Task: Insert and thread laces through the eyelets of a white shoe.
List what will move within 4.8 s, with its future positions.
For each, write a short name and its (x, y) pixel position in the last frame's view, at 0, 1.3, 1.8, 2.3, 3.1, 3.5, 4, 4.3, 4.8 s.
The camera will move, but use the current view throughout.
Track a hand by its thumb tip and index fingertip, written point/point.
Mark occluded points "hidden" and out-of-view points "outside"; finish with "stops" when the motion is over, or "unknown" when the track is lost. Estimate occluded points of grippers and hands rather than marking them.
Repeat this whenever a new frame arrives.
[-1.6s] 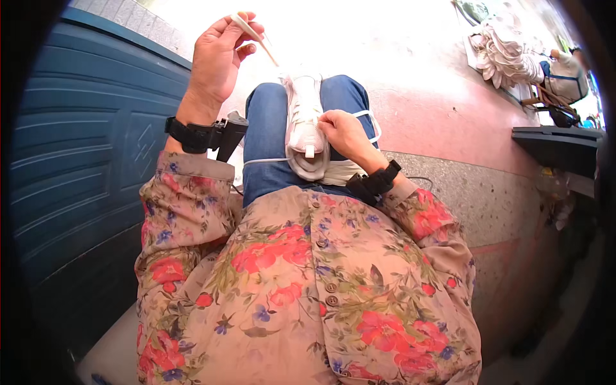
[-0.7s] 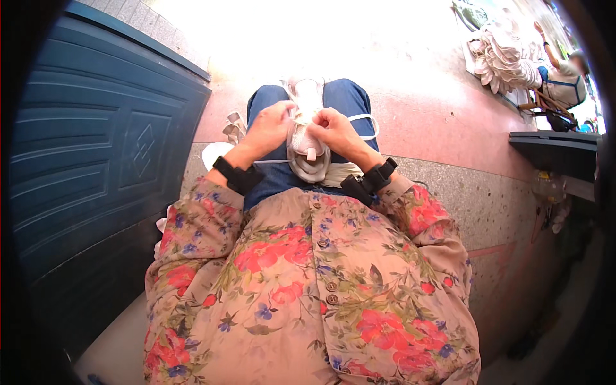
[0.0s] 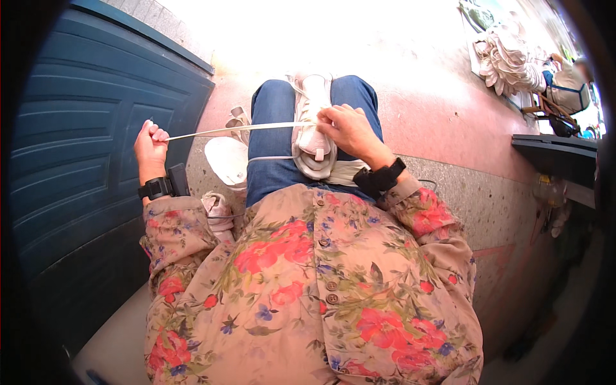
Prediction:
white shoelace: (260, 126) (314, 122) (314, 119) (315, 120) (288, 128) (306, 122) (307, 121) (304, 123) (312, 120)
left hand: (147, 120)/(149, 122) (294, 108)/(292, 106) (301, 112)/(292, 106) (303, 117)/(299, 114) (201, 104)/(197, 97) (292, 131)/(292, 121) (297, 121)/(290, 122) (290, 122)/(283, 129) (127, 99)/(127, 102)
right hand: (324, 125)/(323, 116) (353, 116)/(348, 113) (331, 126)/(340, 130) (348, 121)/(348, 120) (334, 129)/(332, 114) (327, 123)/(321, 111) (327, 128)/(320, 116) (322, 125)/(318, 113) (466, 115)/(457, 103)

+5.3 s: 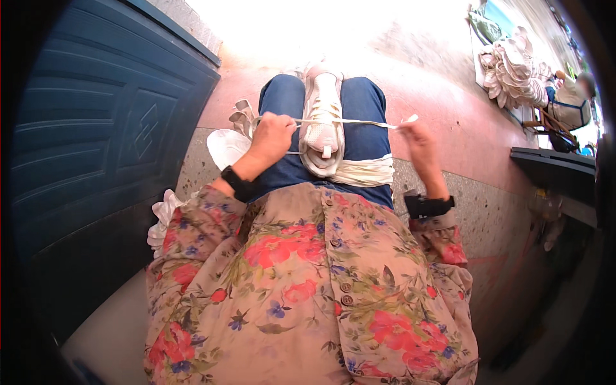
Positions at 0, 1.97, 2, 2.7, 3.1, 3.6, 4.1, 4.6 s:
white shoelace: (324, 120) (326, 116) (327, 114) (328, 122) (324, 120) (319, 117) (357, 104) (359, 112)
left hand: (294, 126)/(291, 130) (308, 130)/(308, 127) (309, 128)/(309, 125) (298, 122)/(299, 119) (303, 126)/(298, 126) (280, 115)/(281, 109) (299, 119)/(295, 120) (309, 119)/(305, 118)
right hand: (401, 131)/(398, 129) (341, 136)/(341, 132) (343, 133)/(342, 132) (368, 102)/(362, 110) (317, 139)/(318, 135) (352, 99)/(363, 118) (469, 64)/(464, 87) (431, 73)/(420, 89)

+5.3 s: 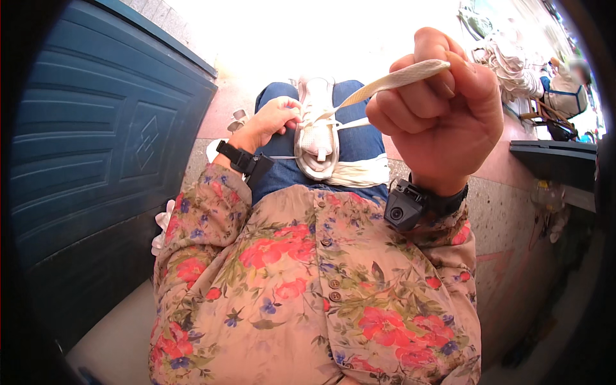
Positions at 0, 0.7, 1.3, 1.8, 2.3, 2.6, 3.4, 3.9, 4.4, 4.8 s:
white shoe upper: (317, 130) (318, 131) (318, 131) (317, 130) (317, 129) (316, 129) (315, 126) (313, 123) (287, 116) (287, 116)
white shoelace: (351, 99) (334, 110) (317, 119) (316, 119) (316, 119) (317, 118) (317, 120) (319, 119) stops
stack of white shoe uppers: hidden hidden hidden hidden hidden hidden hidden hidden (241, 132) (245, 151)
left hand: (301, 115)/(303, 114) (294, 105)/(302, 116) (272, 127)/(273, 129) (292, 138)/(290, 140) (295, 134)/(289, 139) (293, 140)/(294, 137) (301, 139)/(294, 140) (318, 128)/(315, 127) (218, 129)/(216, 132) (212, 160)/(210, 162)
right hand: (466, 56)/(453, 94) (468, 49)/(463, 57) (344, 139)/(344, 133) (346, 139)/(345, 140) (342, 139)/(341, 137) (341, 140)/(342, 138) (340, 139)/(339, 132) (336, 135)/(334, 138) (388, 114)/(389, 108) (390, 120)/(391, 112)

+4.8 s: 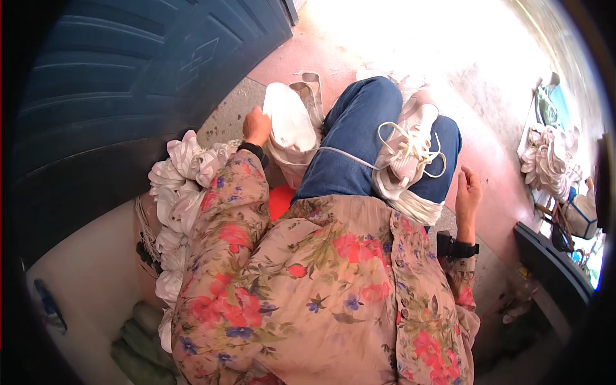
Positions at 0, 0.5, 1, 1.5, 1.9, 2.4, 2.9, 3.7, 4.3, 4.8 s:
stack of white shoe uppers: (304, 120) (396, 69) (394, 120) (422, 152) (412, 142) (408, 109) (393, 101) (404, 54) outside (388, 101)
white shoe upper on a string: (287, 117) (301, 113) (322, 107) (359, 105) (385, 106) stops
left hand: (265, 114)/(261, 114) (359, 65)/(355, 61) (300, 110)/(288, 125) (385, 192)/(399, 181) (398, 179)/(407, 171) (379, 158)/(398, 141) (381, 119)/(383, 96) (374, 43)/(368, 39) (287, 92)/(266, 54) (380, 137)/(383, 106)
right hand: (462, 173)/(464, 166) (325, 109)/(333, 92) (390, 156)/(383, 137) (440, 185)/(434, 161) (408, 177)/(384, 174) (409, 141)/(402, 135) (422, 110)/(410, 116) (458, 65)/(447, 66) outside (438, 105)/(429, 101)

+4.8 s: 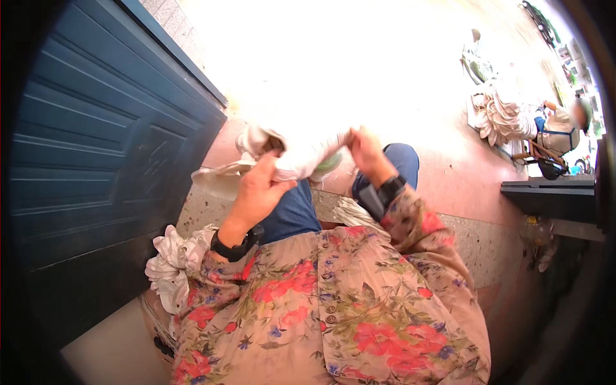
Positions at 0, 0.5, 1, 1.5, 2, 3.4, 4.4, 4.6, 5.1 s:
stack of white shoe uppers: (296, 149) (335, 151) (340, 156) (342, 152) (337, 169) (341, 162) (341, 162) (341, 162) (336, 169)
white shoelace: hidden hidden hidden hidden hidden (351, 211) (381, 202) (352, 204) (355, 193)
left hand: (293, 182)/(285, 157) (329, 205)/(332, 200) (336, 189)/(342, 182) (345, 188)/(345, 179) (323, 175)/(314, 173) (333, 215)/(328, 223) (341, 189)/(338, 198) (344, 189)/(339, 194) (329, 152)/(326, 146)
right hand: (349, 129)/(340, 129) (346, 175)/(355, 165) (348, 184)/(354, 169) (347, 189)/(348, 167) (358, 192)/(356, 174) (378, 209)/(377, 210) (329, 208)/(335, 209) (353, 174)/(343, 177) (359, 147)/(354, 141)

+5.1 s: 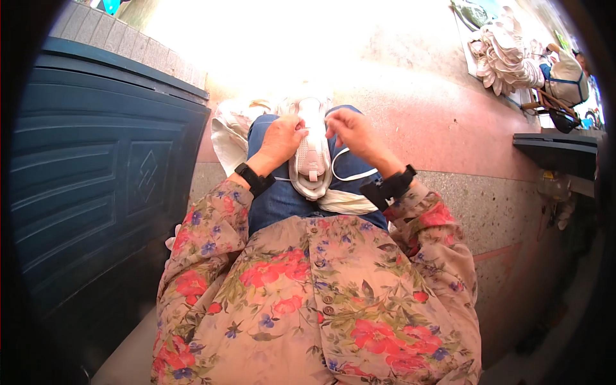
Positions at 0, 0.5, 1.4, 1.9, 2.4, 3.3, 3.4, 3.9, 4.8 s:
white shoelace: (339, 171) (335, 172) (334, 167) (311, 122) (309, 127) (317, 120) stops
left hand: (305, 130)/(301, 125) (309, 125)/(303, 123) (304, 126)/(300, 117) (139, 127)/(140, 126) (93, 158)/(93, 154) (317, 125)/(317, 126) (318, 124)/(318, 126) (313, 122)/(312, 122) (315, 132)/(308, 133)
right hand: (333, 122)/(328, 114) (324, 126)/(327, 127) (313, 123)/(307, 115) (381, 144)/(380, 141) (541, 159)/(539, 136) (331, 127)/(332, 128) (333, 126)/(333, 126) (322, 122)/(323, 125) (327, 131)/(326, 131)

